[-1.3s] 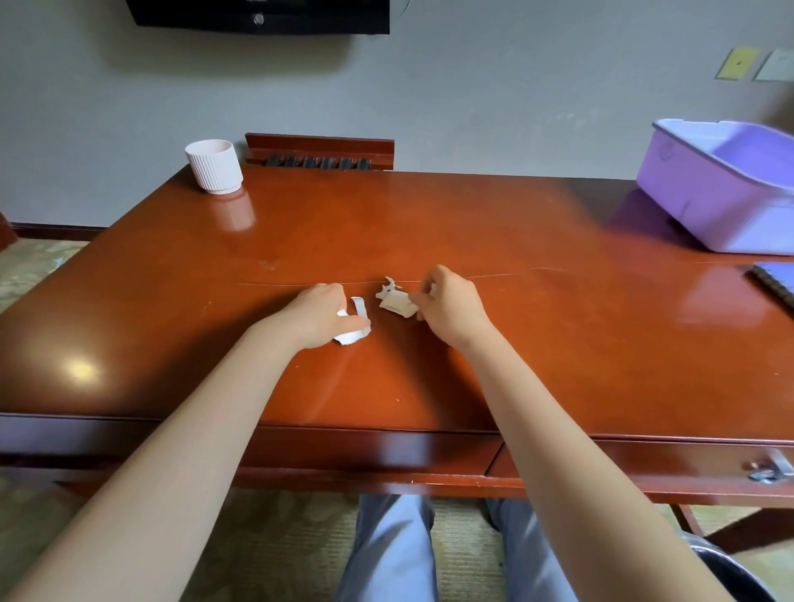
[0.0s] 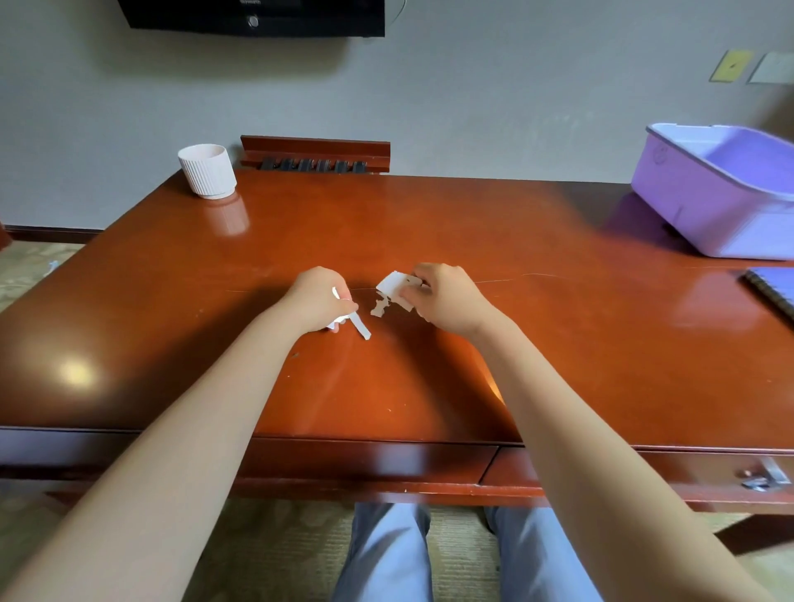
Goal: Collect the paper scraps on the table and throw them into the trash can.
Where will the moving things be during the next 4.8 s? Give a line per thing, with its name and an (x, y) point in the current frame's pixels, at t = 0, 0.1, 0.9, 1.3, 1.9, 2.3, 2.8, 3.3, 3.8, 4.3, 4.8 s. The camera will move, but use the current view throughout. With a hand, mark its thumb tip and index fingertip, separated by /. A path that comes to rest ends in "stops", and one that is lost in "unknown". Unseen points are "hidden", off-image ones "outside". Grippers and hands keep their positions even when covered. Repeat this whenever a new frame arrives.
white paper scraps with a narrow strip: (351, 318) (350, 313) (378, 305) (354, 291) (355, 292) (374, 296) (369, 300) (386, 330) (530, 326) outside outside
beige paper scraps: (396, 287) (403, 278) (412, 265) (389, 263) (412, 256) (413, 276) (468, 291) (540, 311) (640, 337) outside outside
rounded white paper scrap: hidden hidden (428, 295) (410, 288) (425, 285) (432, 298) (435, 332) (454, 420) stops
tiny elongated paper scrap: hidden (396, 264) (396, 264) (396, 264) (396, 264) (396, 264) (408, 315) (420, 371) hidden hidden hidden
small jagged paper scrap: (380, 307) (380, 307) (387, 284) (360, 266) (356, 269) (378, 274) (370, 279) (386, 320) (564, 319) outside hidden
left hand: (354, 295)/(345, 298) (352, 292)/(347, 291) (379, 283)/(374, 284) (353, 270)/(348, 275) (351, 271)/(345, 279) (369, 274)/(365, 280) (362, 279)/(358, 285) (375, 307)/(374, 316) (526, 297)/(522, 307) outside outside
right hand: (410, 287)/(429, 296) (412, 279)/(434, 289) (412, 265)/(414, 264) (392, 266)/(395, 256) (418, 264)/(421, 262) (421, 271)/(405, 279) (426, 313)/(390, 293) (449, 365)/(408, 346) (647, 353)/(620, 302) outside outside

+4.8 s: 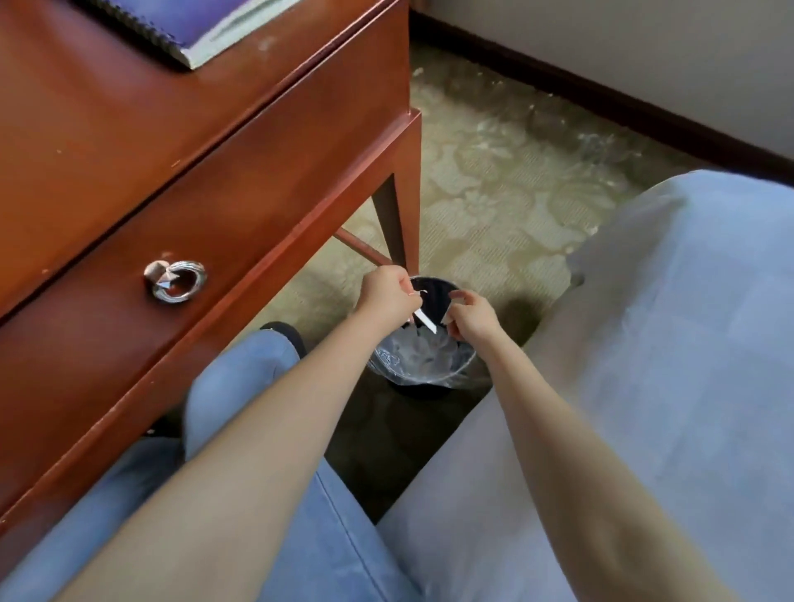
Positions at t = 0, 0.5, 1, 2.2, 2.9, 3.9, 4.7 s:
rounded white paper scrap: outside outside outside outside outside outside (382, 269)
left hand: (413, 294)/(409, 298) (415, 297)/(415, 303) (430, 290)/(419, 292) outside/(14, 241) outside outside (312, 295)/(318, 298)
right hand: (457, 315)/(450, 295) (438, 309)/(440, 305) (442, 298)/(442, 294) (127, 211)/(85, 206) outside outside (387, 266)/(382, 277)

